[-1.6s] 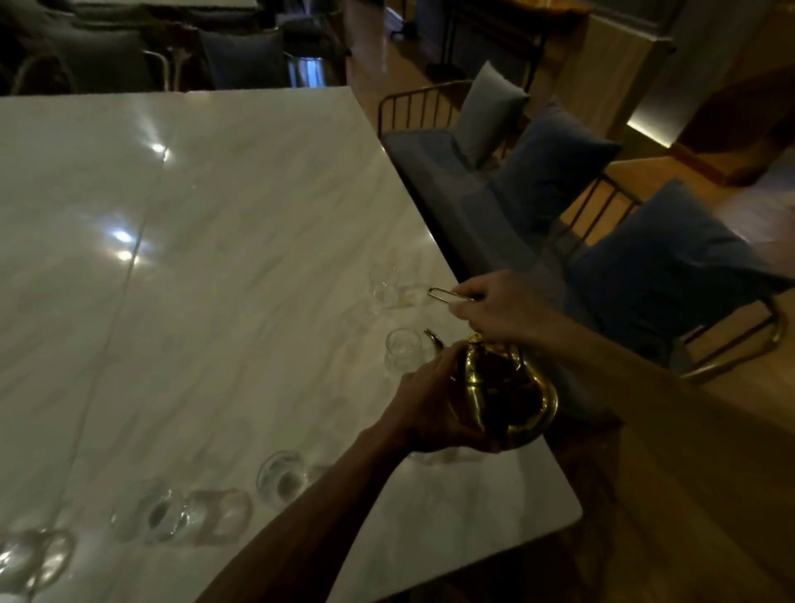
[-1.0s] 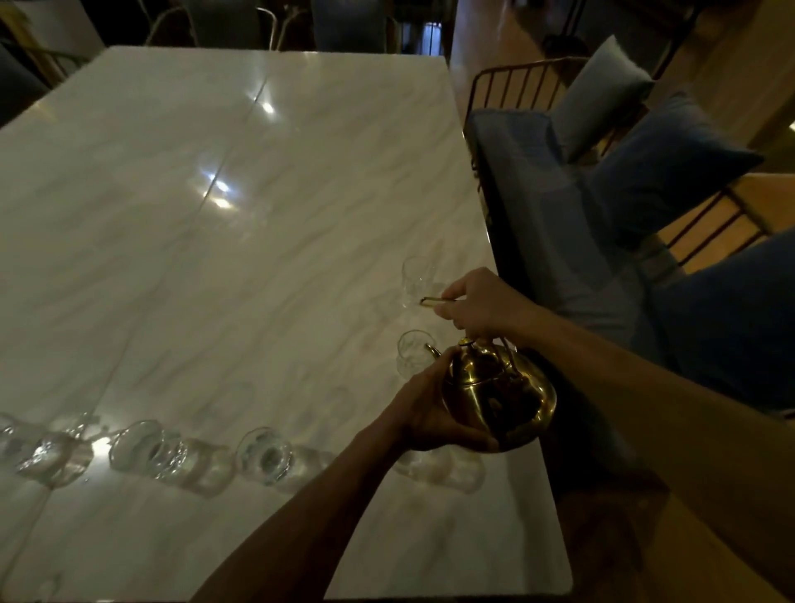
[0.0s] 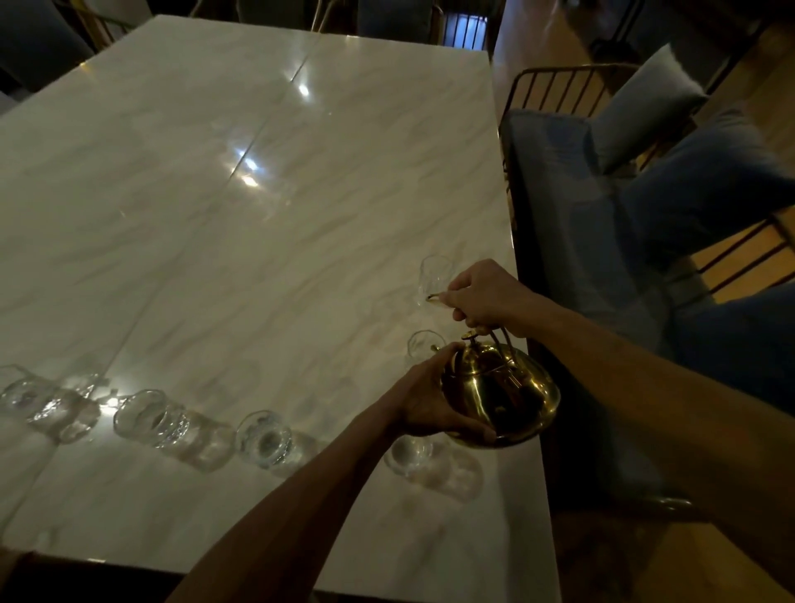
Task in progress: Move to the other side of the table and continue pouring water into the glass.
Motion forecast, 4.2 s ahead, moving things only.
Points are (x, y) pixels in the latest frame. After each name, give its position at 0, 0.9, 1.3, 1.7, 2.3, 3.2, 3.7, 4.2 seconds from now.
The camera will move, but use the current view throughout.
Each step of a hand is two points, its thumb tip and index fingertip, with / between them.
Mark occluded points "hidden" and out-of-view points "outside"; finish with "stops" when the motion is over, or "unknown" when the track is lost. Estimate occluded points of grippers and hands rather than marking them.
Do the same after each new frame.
golden kettle: (498, 390) (497, 385) (498, 384) (500, 384) (504, 389) (525, 384) (516, 306) (503, 287)
left hand: (479, 426)/(472, 347) (479, 421)/(472, 343) (482, 420)/(473, 340) (482, 421)/(474, 341) (484, 425)/(478, 346) (528, 434)/(508, 331) (504, 345)/(496, 265) (491, 322)/(481, 261)
right hand: (444, 295)/(442, 300) (443, 290)/(443, 295) (440, 289)/(442, 294) (444, 289)/(445, 293) (447, 292)/(449, 298) (489, 282)/(488, 273) (478, 219)/(481, 206) (457, 212)/(459, 217)

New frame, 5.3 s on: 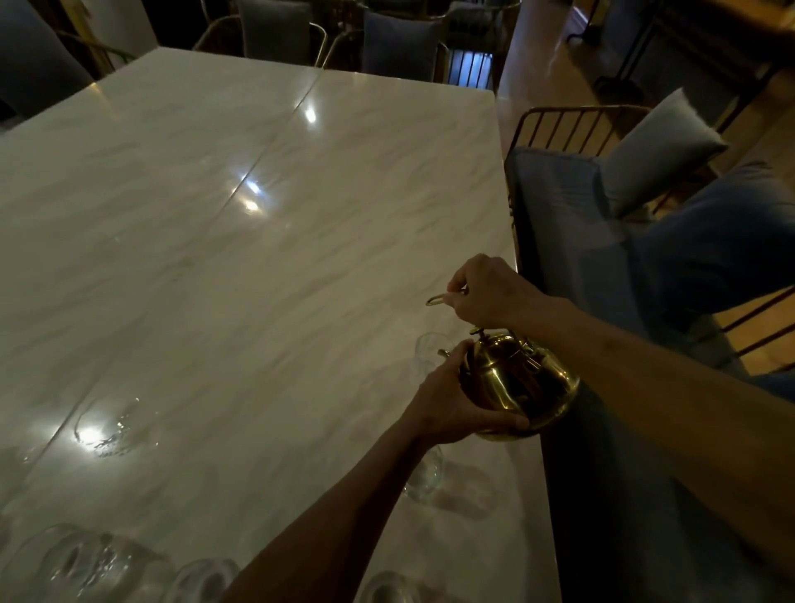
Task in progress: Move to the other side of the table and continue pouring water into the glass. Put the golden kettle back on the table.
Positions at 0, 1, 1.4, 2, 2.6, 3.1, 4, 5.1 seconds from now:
golden kettle: (515, 382) (518, 374) (521, 372) (518, 371) (524, 370) (524, 370) (531, 400) outside
left hand: (509, 421)/(485, 344) (509, 417)/(482, 332) (510, 414)/(485, 333) (512, 413)/(483, 331) (518, 412)/(496, 333) (519, 410)/(489, 327) (500, 433)/(499, 346) outside
right hand: (447, 297)/(452, 297) (437, 299)/(439, 288) (436, 300)/(437, 287) (434, 300)/(435, 292) (441, 299)/(441, 291) (438, 297)/(439, 288) (496, 302)/(499, 281) outside

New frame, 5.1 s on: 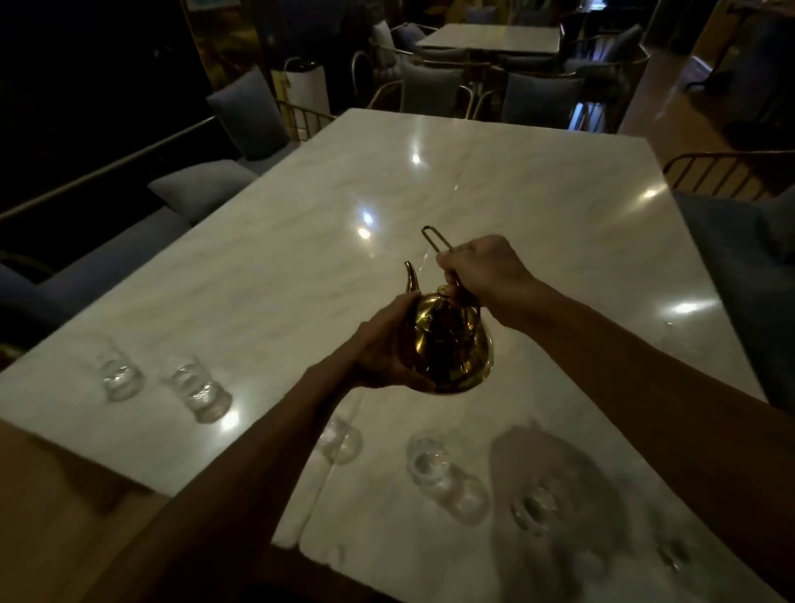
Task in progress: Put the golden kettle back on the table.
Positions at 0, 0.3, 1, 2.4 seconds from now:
golden kettle: (445, 341) (312, 329) (86, 279) (71, 294)
left hand: (438, 380)/(429, 298) (312, 366)/(302, 285) (82, 302)/(89, 247) (73, 308)/(98, 281)
right hand: (442, 256)/(443, 277) (286, 258)/(287, 275) (40, 215)/(46, 230) (60, 257)/(60, 260)

